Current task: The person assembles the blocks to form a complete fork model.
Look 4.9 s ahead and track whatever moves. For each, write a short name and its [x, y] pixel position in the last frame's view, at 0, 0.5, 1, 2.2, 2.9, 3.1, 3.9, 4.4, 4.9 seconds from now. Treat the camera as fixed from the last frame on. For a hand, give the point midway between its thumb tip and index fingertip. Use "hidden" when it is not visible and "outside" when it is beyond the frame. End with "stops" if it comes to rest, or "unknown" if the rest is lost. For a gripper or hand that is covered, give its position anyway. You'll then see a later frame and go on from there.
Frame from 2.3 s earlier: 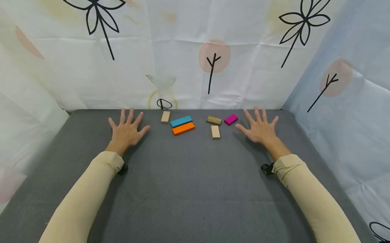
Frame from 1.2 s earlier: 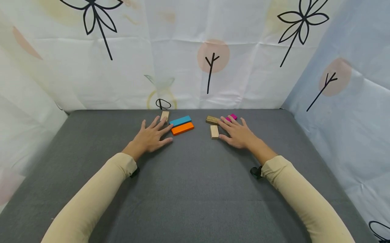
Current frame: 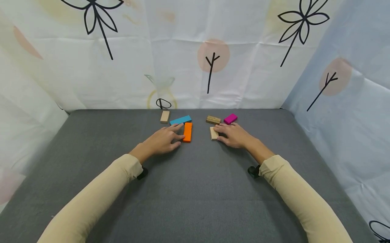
long orange block: [188, 132] [189, 132] [189, 132] [193, 134] [196, 136] stops
pale wooden block: [214, 133] [214, 137] [213, 139] [202, 154] [199, 154] stops
left hand: [181, 141] [187, 137] [187, 134] [192, 137] unknown
right hand: [215, 134] [215, 138] [214, 140] [203, 155] [199, 158] [199, 158] [200, 161] [199, 160] [198, 156]

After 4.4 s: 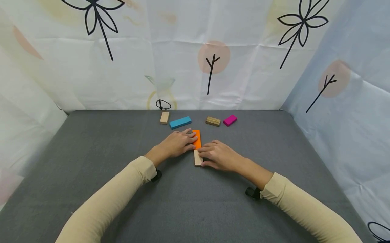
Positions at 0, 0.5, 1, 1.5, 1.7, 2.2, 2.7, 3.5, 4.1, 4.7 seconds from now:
long blue block: [180, 123] [180, 123] [180, 123] [180, 123] [180, 123] [181, 122] [182, 123] [193, 126] [197, 128] [197, 129]
left hand: [196, 143] [196, 143] [193, 140] [192, 140] [191, 139] [175, 130] [175, 129] [183, 131] [186, 133] [187, 133]
right hand: [199, 161] [198, 157] [196, 153] [196, 153] [196, 153] [196, 154] stops

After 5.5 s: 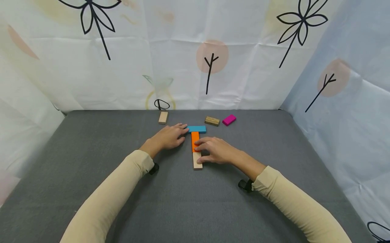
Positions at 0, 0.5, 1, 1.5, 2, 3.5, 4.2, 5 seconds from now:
pale wooden block: [163, 117] [163, 117] [164, 118] [165, 118] [170, 121] [179, 120] hidden hidden
left hand: [186, 134] [176, 124] [162, 122] [165, 123] [167, 124] [181, 127] unknown

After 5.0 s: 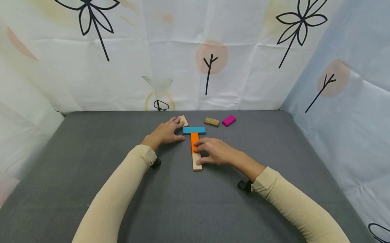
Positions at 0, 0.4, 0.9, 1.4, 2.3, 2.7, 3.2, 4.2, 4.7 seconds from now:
brown wooden block: [211, 122] [211, 122] [211, 122] [211, 122] [211, 122] [211, 122] [210, 121] [206, 119] [202, 119]
right hand: [195, 158] [195, 158] [195, 158] [195, 158] [197, 159] [204, 137] [210, 127] [207, 122] [203, 122]

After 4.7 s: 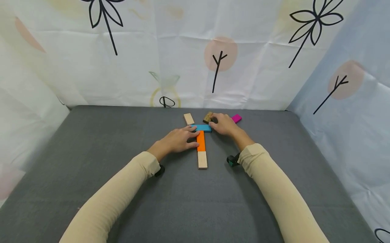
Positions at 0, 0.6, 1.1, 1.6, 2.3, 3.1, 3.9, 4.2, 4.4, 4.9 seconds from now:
brown wooden block: [208, 117] [202, 118] stops
magenta block: [236, 119] [236, 119] [236, 119] [236, 119] [236, 119] [236, 119] [234, 120] [235, 120] [234, 120] [224, 119]
right hand: [209, 120] [204, 120] [202, 120] [202, 120] [200, 120] [200, 119] [231, 117] [236, 120] [235, 121] [225, 120]

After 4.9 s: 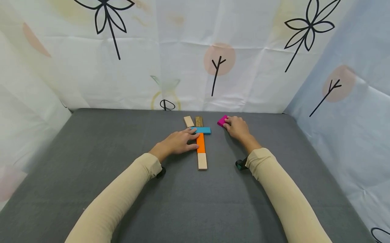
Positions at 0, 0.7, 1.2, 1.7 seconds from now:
magenta block: [223, 122] [214, 121] [210, 121] [210, 122]
right hand: [224, 122] [215, 121] [211, 122] [210, 122]

